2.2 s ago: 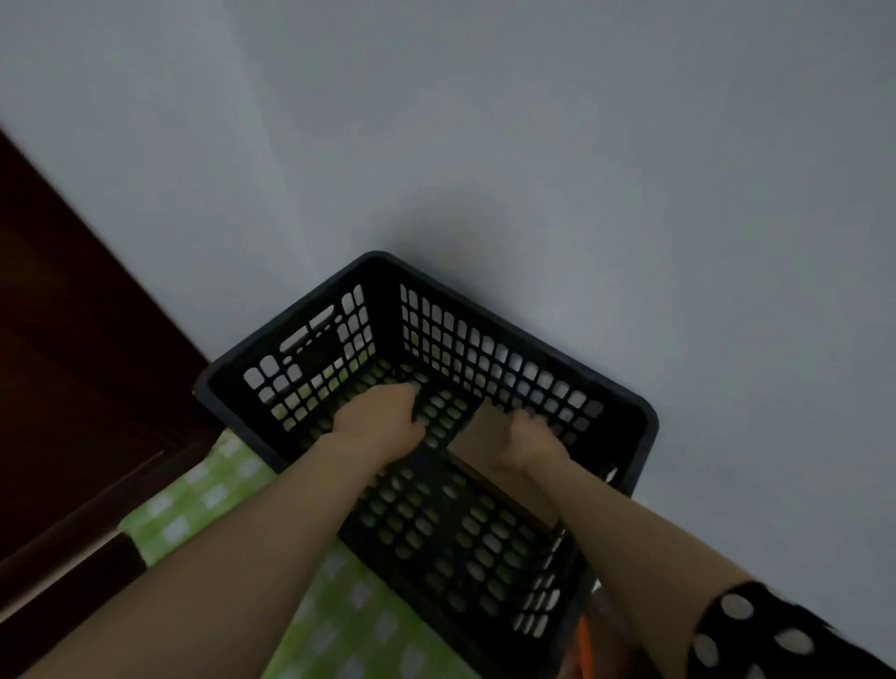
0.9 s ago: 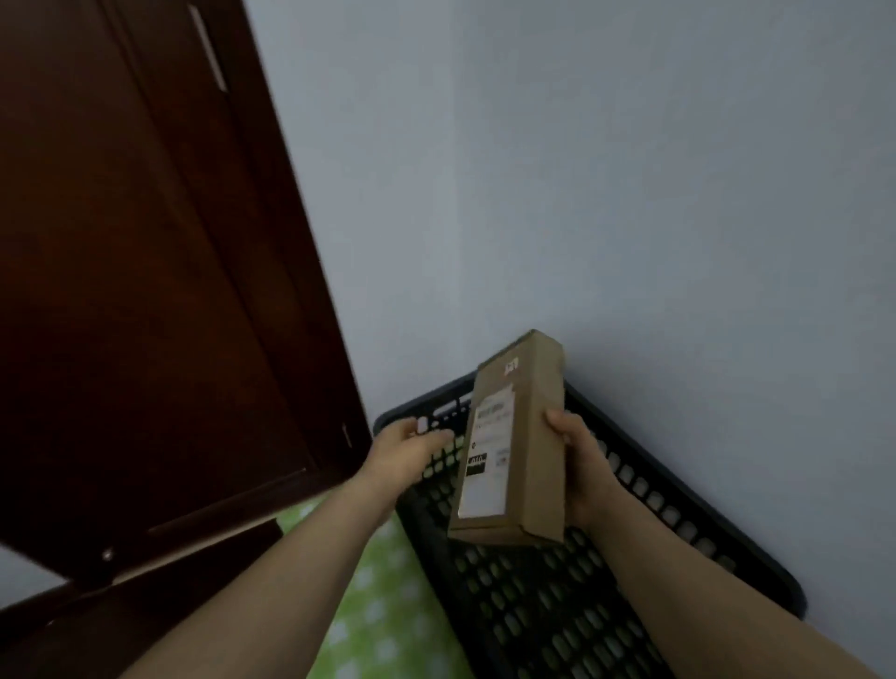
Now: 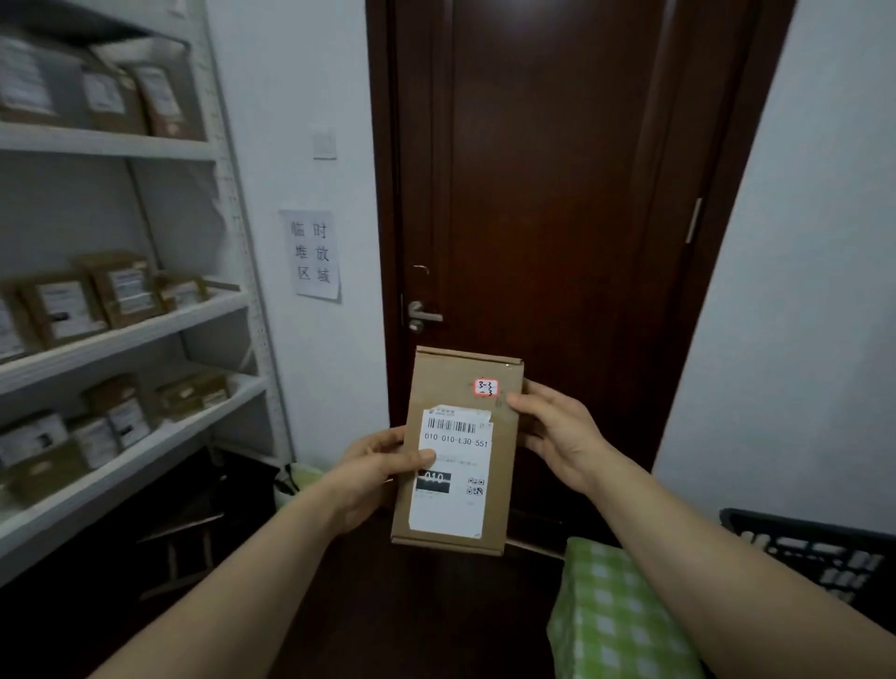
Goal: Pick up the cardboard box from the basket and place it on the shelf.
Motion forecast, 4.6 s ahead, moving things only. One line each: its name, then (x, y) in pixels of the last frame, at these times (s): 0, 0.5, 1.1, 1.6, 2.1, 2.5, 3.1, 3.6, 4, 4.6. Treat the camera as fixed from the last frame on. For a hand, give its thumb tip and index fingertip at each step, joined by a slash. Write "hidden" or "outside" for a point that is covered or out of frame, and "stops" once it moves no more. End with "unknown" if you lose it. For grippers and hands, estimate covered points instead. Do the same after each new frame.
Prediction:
flat cardboard box with 010 label: (459, 451) (383, 483) (289, 537) (135, 666) outside outside outside outside outside outside
left hand: (436, 464)/(436, 443) (356, 486)/(356, 471) (255, 532)/(252, 524) (68, 633)/(72, 653) (10, 675)/outside outside outside outside outside outside
right hand: (502, 402)/(496, 382) (408, 415)/(404, 393) (308, 464)/(305, 435) (169, 575)/(161, 537) (116, 608)/(123, 567) (55, 613)/(47, 585) outside outside outside outside

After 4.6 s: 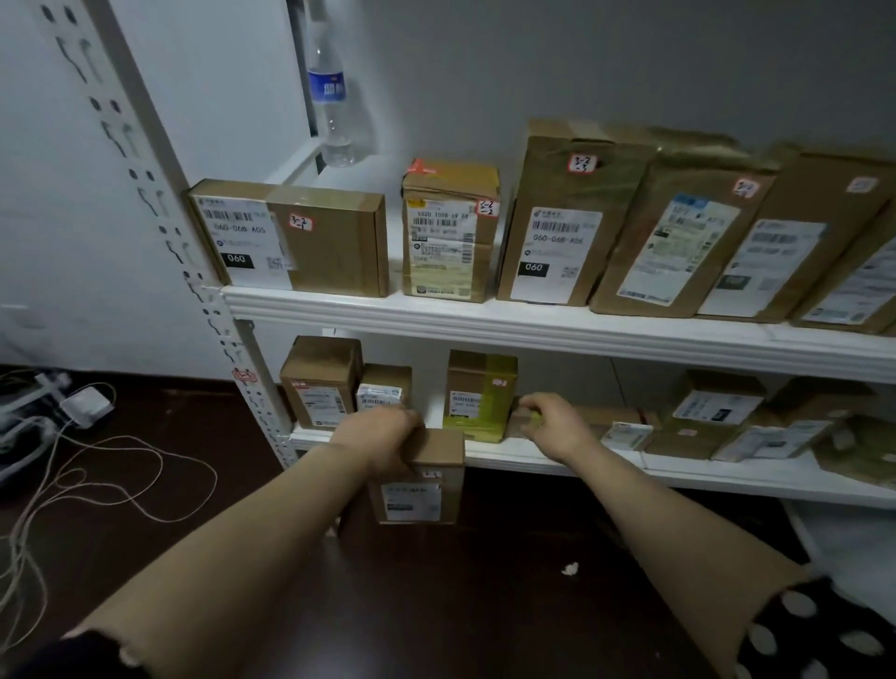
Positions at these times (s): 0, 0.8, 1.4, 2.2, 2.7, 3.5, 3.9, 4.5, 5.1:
flat cardboard box with 010 label: (417, 479) (427, 432) (437, 422) (442, 401) (441, 402) (432, 402) (433, 407) (437, 420) (435, 411)
upright box with yellow-green tape: (479, 396) (479, 401) (492, 403) (499, 407) (498, 407) (504, 403) stops
left hand: (421, 472)/(422, 427) (432, 421)/(418, 385) (438, 412)/(430, 378) (428, 378)/(437, 354) (433, 376)/(440, 346) (367, 410)/(380, 358) (387, 403)/(400, 361) (378, 402)/(391, 373) (369, 403)/(383, 380)
right hand: (520, 424)/(517, 402) (499, 388)/(475, 353) (518, 388)/(496, 353) (528, 391)/(506, 357) (519, 393)/(512, 356) (432, 399)/(421, 346) (440, 389)/(421, 357) (442, 398)/(418, 370) (439, 386)/(426, 357)

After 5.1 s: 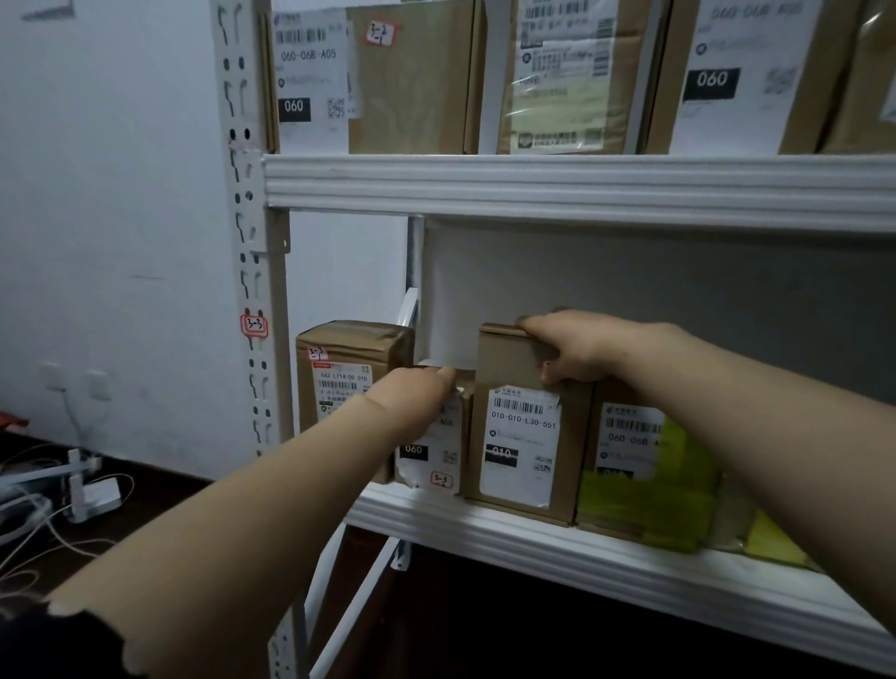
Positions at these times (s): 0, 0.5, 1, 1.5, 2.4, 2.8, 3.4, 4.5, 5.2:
left hand: (419, 400)/(445, 375) (439, 416)/(448, 381) (462, 393)/(476, 330) (649, 386)/(703, 309) (676, 415)/(695, 326) (673, 450)/(701, 354) (504, 584)/(513, 502) (350, 483)/(342, 448) (370, 457)/(334, 446)
right hand: (537, 374)/(516, 334) (538, 368)/(514, 327) (593, 350)/(576, 265) (822, 473)/(818, 404) (770, 514)/(753, 446) (785, 525)/(807, 440) (577, 607)/(548, 579) (412, 540)/(400, 515) (400, 515)/(413, 501)

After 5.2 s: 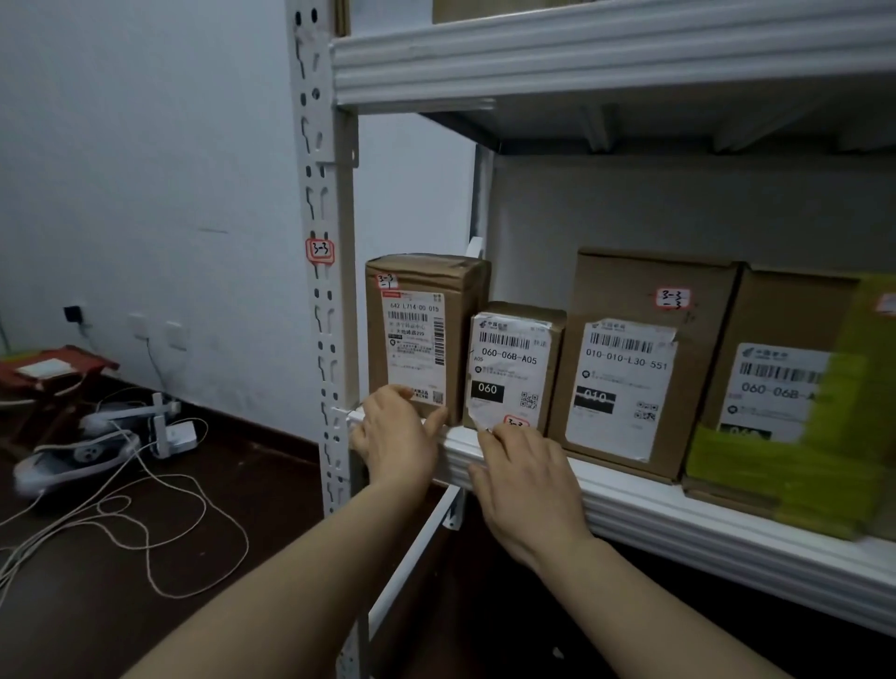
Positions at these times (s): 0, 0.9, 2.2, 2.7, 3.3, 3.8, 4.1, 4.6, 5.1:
left hand: (439, 402)/(400, 389) outside/(889, 459) unknown
right hand: (474, 464)/(486, 452) outside unknown

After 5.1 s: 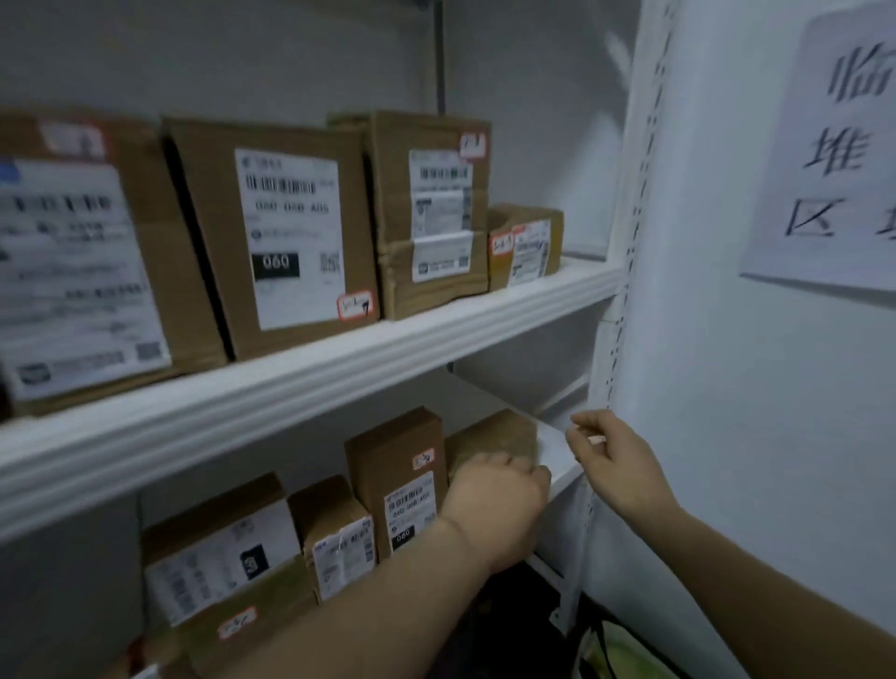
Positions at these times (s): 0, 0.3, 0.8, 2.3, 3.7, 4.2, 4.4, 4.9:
left hand: (526, 505)/(536, 472) (596, 379)/(587, 345) (552, 172)/(536, 110) (410, 151)/(401, 68) (23, 143)/outside unknown
right hand: (569, 427)/(570, 416) (620, 347)/(615, 326) (705, 229)/(673, 206) (477, 250)/(474, 223) (191, 199)/(134, 0) outside outside outside

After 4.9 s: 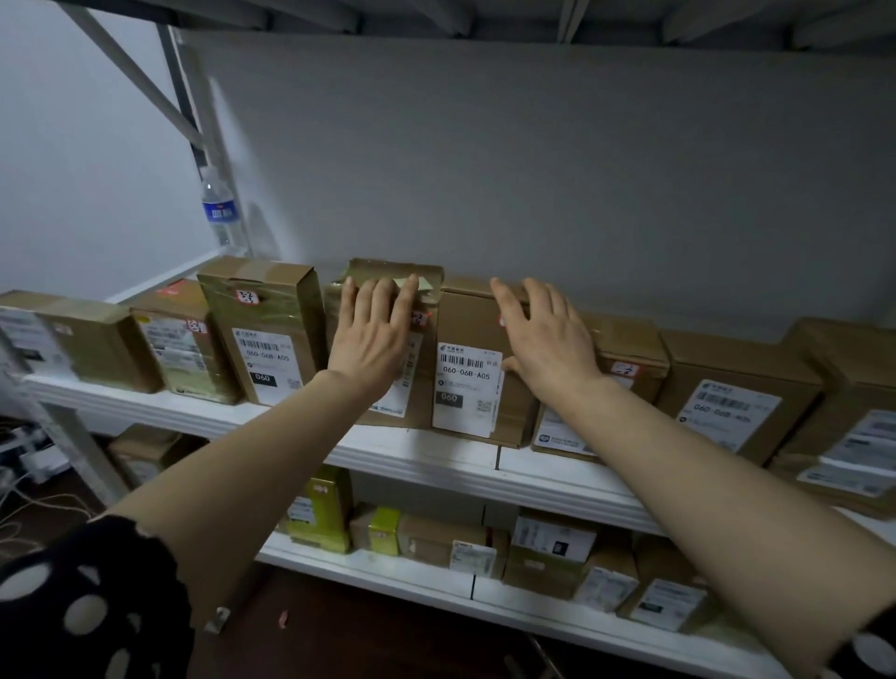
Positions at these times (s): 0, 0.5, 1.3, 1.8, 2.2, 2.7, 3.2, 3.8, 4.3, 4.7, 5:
left hand: (398, 364)/(405, 270) (390, 358)/(405, 264) (184, 356)/(176, 272) (197, 349)/(203, 279) (188, 346)/(172, 268) (33, 347)/(22, 271) (54, 331)/(68, 286) (77, 330)/(90, 279) (83, 331)/(92, 279) (86, 319)/(99, 251) (204, 297)/(225, 224)
right hand: (502, 357)/(500, 272) (475, 366)/(492, 260) (249, 337)/(239, 234) (271, 331)/(248, 241) (247, 343)/(232, 234) (119, 350)/(96, 304) (63, 310)/(90, 286) (166, 359)/(186, 268) (153, 349)/(176, 271) (134, 278)/(137, 209) (310, 241)/(316, 175)

